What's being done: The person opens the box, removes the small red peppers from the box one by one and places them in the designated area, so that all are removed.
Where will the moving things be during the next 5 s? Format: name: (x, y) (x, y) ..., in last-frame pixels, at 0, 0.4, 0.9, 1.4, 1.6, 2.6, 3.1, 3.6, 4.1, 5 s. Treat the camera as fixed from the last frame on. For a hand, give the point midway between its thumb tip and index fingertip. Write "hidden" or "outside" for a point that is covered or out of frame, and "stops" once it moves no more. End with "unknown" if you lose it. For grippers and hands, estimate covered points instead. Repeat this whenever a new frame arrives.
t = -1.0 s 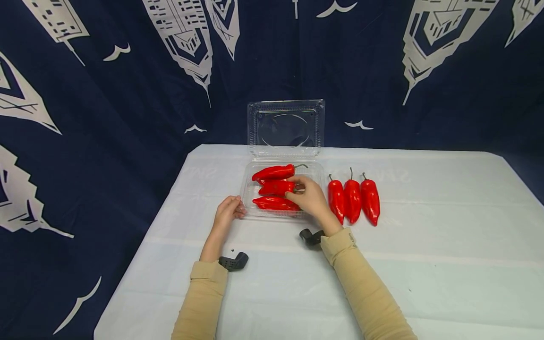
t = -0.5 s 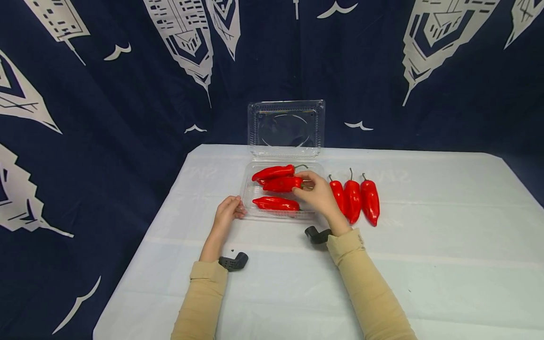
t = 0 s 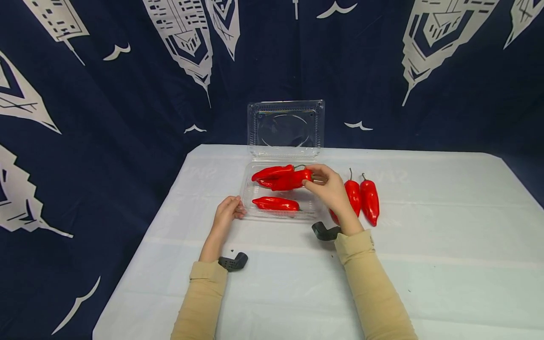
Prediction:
small red pepper: (292, 180) (303, 175) (320, 170) (338, 169) (345, 172) (378, 175) (389, 179) (396, 186) (397, 193) (390, 196)
right hand: (311, 175) (322, 168) (341, 161) (358, 159) (365, 158) (397, 159) (406, 161) (413, 165) (412, 172) (400, 178)

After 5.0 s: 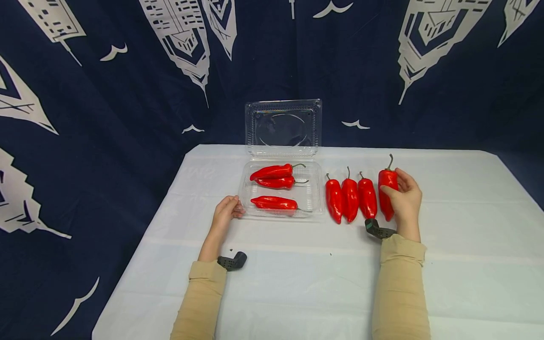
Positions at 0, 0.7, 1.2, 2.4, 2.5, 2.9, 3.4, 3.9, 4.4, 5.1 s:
right hand: (397, 176) (395, 180) (393, 182) (396, 169) (393, 168) (382, 163) (364, 161) (340, 163) (320, 171) (302, 180)

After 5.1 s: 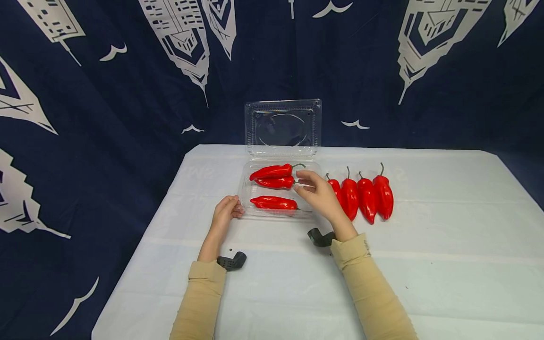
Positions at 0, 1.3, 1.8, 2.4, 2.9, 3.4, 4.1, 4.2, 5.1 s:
right hand: (302, 180) (291, 192) (289, 196) (287, 199) (286, 200) (285, 200) (286, 199) (286, 199) (294, 188)

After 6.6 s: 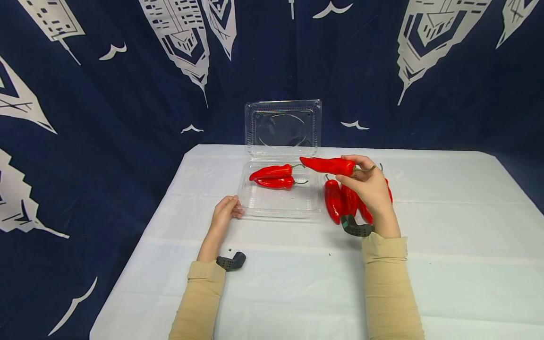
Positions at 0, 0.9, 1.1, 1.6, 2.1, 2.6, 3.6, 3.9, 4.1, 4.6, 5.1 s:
small red pepper: (329, 166) (359, 159) (365, 159) (378, 159) (393, 166) (404, 172) (410, 187) (406, 190) (405, 192) (402, 194) (400, 195)
right hand: (346, 166) (380, 155) (387, 154) (401, 155) (412, 157) (418, 158) (425, 169) (419, 172) (417, 175) (415, 178) (415, 183)

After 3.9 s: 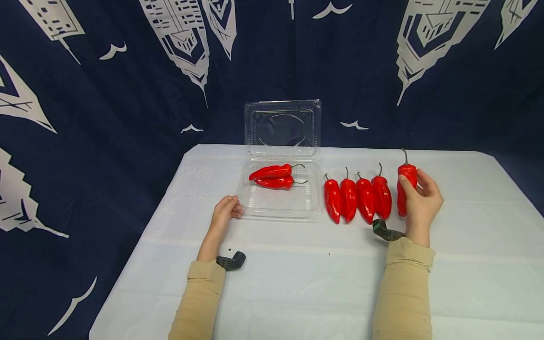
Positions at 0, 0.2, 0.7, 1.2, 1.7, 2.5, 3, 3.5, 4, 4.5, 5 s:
small red pepper: (405, 190) (405, 192) (401, 194) (399, 195) stops
right hand: (418, 172) (416, 175) (414, 178) (414, 183) (413, 186) (419, 175) (401, 166) (376, 161) (359, 160) (335, 163) (315, 170)

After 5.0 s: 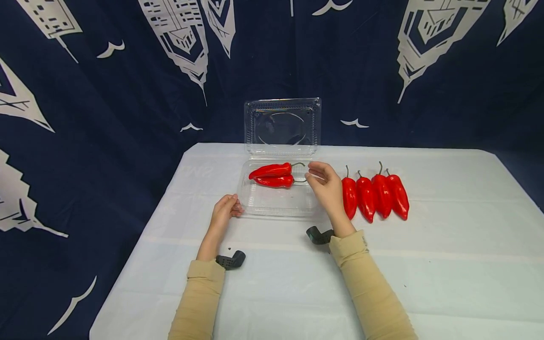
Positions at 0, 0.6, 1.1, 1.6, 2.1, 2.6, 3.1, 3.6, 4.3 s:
right hand: (315, 169) (303, 175) (298, 175) (297, 174) (296, 171) (293, 169) (291, 168) (290, 169) (286, 172)

